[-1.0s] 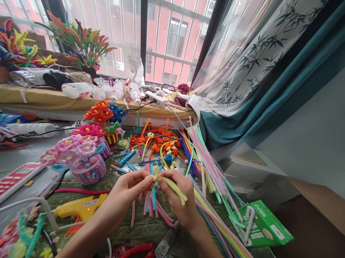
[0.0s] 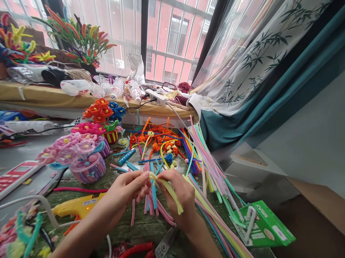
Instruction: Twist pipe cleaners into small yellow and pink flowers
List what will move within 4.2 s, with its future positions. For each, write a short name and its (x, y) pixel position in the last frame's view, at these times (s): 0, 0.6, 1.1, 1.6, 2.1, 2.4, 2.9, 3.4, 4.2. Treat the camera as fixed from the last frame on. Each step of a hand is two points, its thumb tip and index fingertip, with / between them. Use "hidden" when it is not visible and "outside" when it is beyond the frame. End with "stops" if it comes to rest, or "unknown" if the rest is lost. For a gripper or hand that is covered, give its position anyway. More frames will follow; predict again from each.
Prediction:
pale yellow pipe cleaner flower: (156, 179) (155, 182) (155, 181) (155, 195) (164, 185) (161, 187) (160, 184) (159, 189) (158, 185)
left hand: (154, 174)/(152, 188) (144, 197)/(158, 191) (154, 180)/(148, 191) (155, 187)/(147, 200) (154, 197)/(157, 192) (155, 208)/(156, 210) (162, 222)/(166, 216) (159, 210)/(157, 215) (157, 189)/(144, 203)
right hand: (161, 183)/(156, 183) (155, 180)/(156, 187) (178, 167)/(163, 176) (153, 198)/(152, 199) (166, 182)/(163, 187) (161, 185)/(160, 190) (163, 180)/(160, 189) (159, 189)/(156, 193) (161, 183)/(158, 190)

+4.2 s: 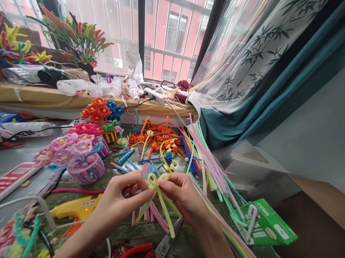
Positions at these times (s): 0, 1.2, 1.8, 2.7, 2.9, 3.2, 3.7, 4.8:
pale yellow pipe cleaner flower: (156, 186) (149, 173) (151, 180) (152, 175) (152, 179) (152, 181) (154, 179) (152, 182)
left hand: (155, 190)/(142, 204) (152, 175)/(150, 177) (155, 184)/(152, 190) (150, 178)/(146, 190) (154, 180)/(149, 191) (152, 186)/(152, 196) (153, 186)/(152, 194) (153, 190)/(153, 193)
right hand: (159, 183)/(156, 190) (146, 171)/(153, 177) (151, 179)/(158, 183) (154, 176)/(161, 180) (154, 178)/(160, 182) (155, 180)/(163, 189) (153, 181)/(159, 183) (157, 181)/(158, 190)

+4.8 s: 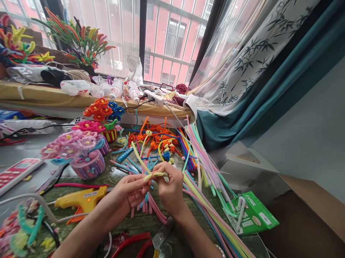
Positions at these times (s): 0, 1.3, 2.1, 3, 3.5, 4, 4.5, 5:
pale yellow pipe cleaner flower: (151, 176) (147, 177) (146, 183) (147, 179) (146, 182) (146, 184) (145, 183) (146, 176)
left hand: (152, 181)/(152, 185) (148, 179)/(144, 188) (147, 182)/(139, 190) (146, 173)/(146, 173) (145, 184)/(141, 190) (145, 183)/(135, 191) (144, 181)/(135, 189) (148, 181)/(145, 184)
right hand: (156, 175)/(156, 183) (149, 180)/(149, 183) (145, 188)/(148, 192) (147, 181)/(148, 190) (148, 182)/(149, 193) (150, 181)/(152, 194) (146, 184)/(149, 193) (147, 181)/(154, 191)

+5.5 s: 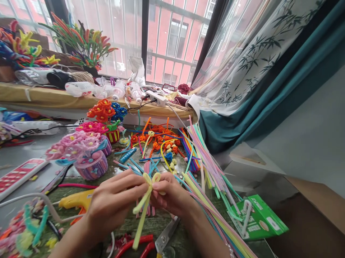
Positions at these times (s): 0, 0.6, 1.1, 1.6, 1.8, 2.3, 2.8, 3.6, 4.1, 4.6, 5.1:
pale yellow pipe cleaner flower: (150, 185) (148, 176) (148, 181) (150, 188) (150, 182) (148, 175) (147, 178) (147, 179) (150, 172) (151, 173) (152, 175)
left hand: (140, 190)/(153, 192) (148, 178)/(145, 185) (148, 186)/(146, 190) (144, 197)/(151, 201) (141, 191)/(150, 189) (146, 173)/(143, 183) (148, 182)/(148, 184) (147, 182)/(142, 188) (144, 176)/(145, 173) (143, 174)/(144, 163) (146, 178)/(148, 180)
right hand: (151, 185)/(158, 199) (149, 182)/(149, 188) (147, 188)/(156, 198) (150, 192)/(160, 202) (151, 184)/(157, 195) (150, 182)/(152, 190) (147, 184)/(155, 195) (151, 177)/(149, 184) (153, 175)/(154, 176) (154, 177)/(153, 173) (155, 174)/(153, 175)

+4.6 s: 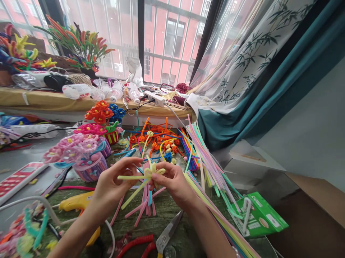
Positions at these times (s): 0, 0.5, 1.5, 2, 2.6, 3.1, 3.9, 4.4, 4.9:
left hand: (142, 175)/(143, 164) (145, 179)/(147, 181) (148, 189)/(143, 194) (148, 183)/(137, 191) (154, 186)/(150, 195) (150, 176)/(149, 176) (146, 178)/(145, 180) (148, 177)/(146, 183) (149, 175)/(149, 179)
right hand: (152, 177)/(152, 173) (154, 175)/(152, 176) (150, 177)/(151, 174) (147, 181)/(148, 177) (154, 170)/(158, 169) (155, 170)/(158, 168) (152, 178)/(156, 175) (151, 178)/(156, 175) (151, 176)/(155, 172)

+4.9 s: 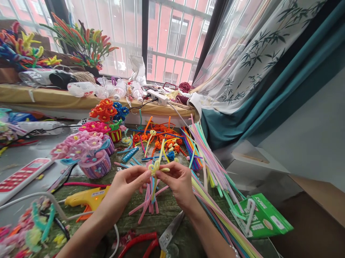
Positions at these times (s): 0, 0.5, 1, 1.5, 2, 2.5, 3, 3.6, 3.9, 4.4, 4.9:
pale yellow pipe cleaner flower: (155, 170) (156, 171) (156, 169) (155, 170) (156, 170) (156, 172) (156, 169) (156, 172) (154, 175) (156, 177) (157, 167)
left hand: (154, 173)/(153, 177) (153, 180)/(154, 180) (150, 178)/(150, 178) (153, 174)/(149, 183) (152, 176)/(150, 181) (149, 190)/(157, 183) (154, 173)/(153, 183) (157, 178)/(156, 182) (155, 179)/(152, 187) (150, 192)/(157, 189) (151, 171)/(151, 179)
right hand: (155, 174)/(159, 170) (155, 175)/(158, 172) (156, 173)/(158, 169) (153, 179)/(158, 172) (155, 175)/(161, 173) (155, 177)/(160, 176) (157, 176)/(160, 176) (154, 177)/(156, 176) (154, 180)/(154, 187) (156, 179)/(160, 190) (157, 172)/(156, 176)

